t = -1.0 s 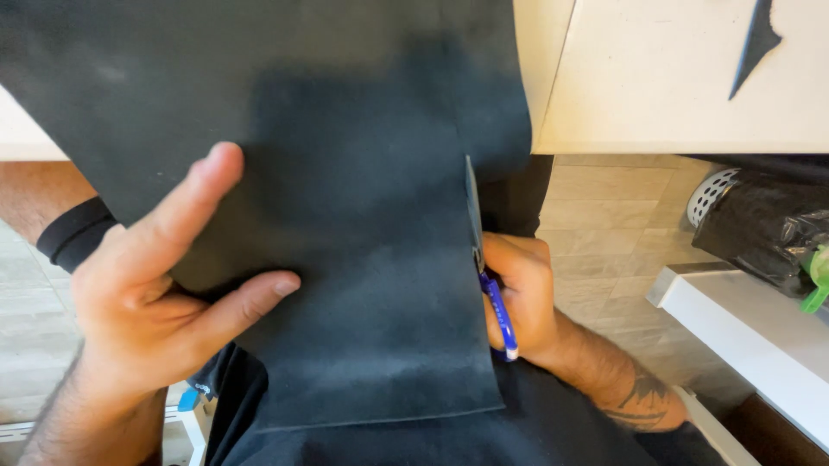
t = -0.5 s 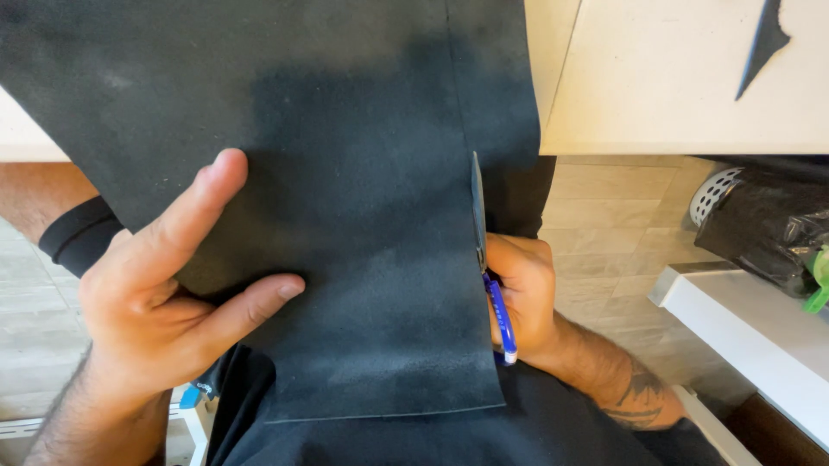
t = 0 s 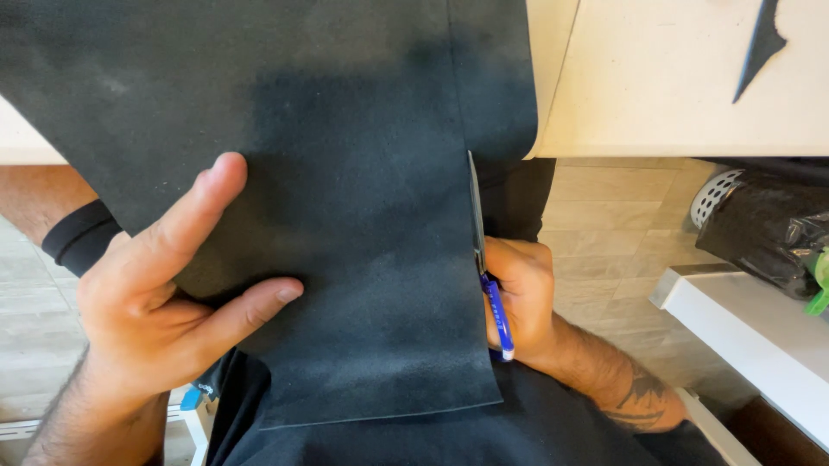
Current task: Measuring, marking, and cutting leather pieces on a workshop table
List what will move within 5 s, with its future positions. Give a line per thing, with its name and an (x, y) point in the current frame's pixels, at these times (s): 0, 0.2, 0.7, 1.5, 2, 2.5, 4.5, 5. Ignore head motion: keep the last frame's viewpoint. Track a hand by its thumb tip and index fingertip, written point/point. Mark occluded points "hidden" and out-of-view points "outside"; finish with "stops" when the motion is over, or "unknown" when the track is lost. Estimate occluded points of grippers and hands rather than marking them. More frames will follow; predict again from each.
blue-handled scissors: (482, 263) (484, 255) (487, 255) (486, 235) (483, 240) (486, 224) (479, 230) (477, 227)
left hand: (297, 284)/(221, 173) (301, 288)/(242, 190) (305, 293)/(244, 188) (303, 299)/(242, 195) (301, 295)/(243, 193) (303, 300)/(253, 200) unknown
right hand: (454, 276)/(478, 293) (460, 269)/(481, 282) (456, 270)/(482, 284) (456, 244)/(484, 269) (450, 253)/(483, 274) (454, 246)/(485, 258) (443, 280)/(454, 270) (443, 250)/(463, 261)

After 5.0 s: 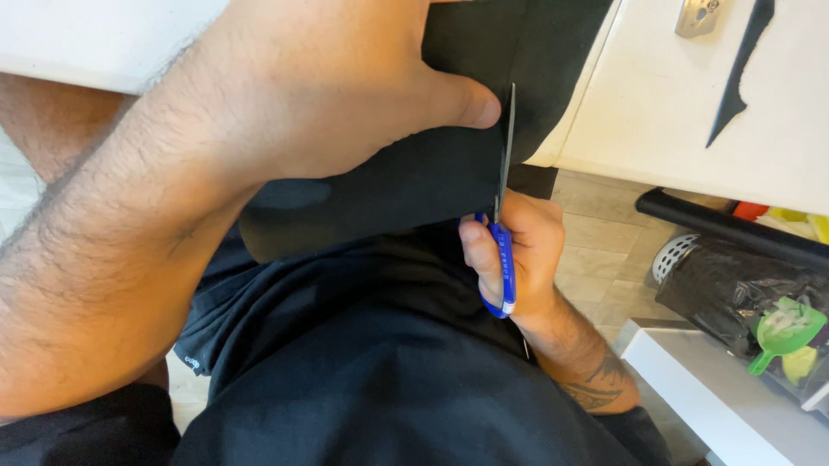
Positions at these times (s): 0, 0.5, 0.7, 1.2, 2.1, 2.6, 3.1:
black leather sheet: hidden (414, 171) (410, 159) (410, 174) (417, 177) (421, 185) (418, 152)
blue-handled scissors: (499, 214) (497, 215) (501, 212) (502, 200) (506, 194) (507, 190) (574, 202)
right hand: (471, 227)/(478, 246) (469, 228)/(495, 254) (472, 223)/(479, 255) (471, 211)/(477, 252) (474, 205)/(480, 246) (472, 205)/(478, 241) (539, 235)/(523, 182)

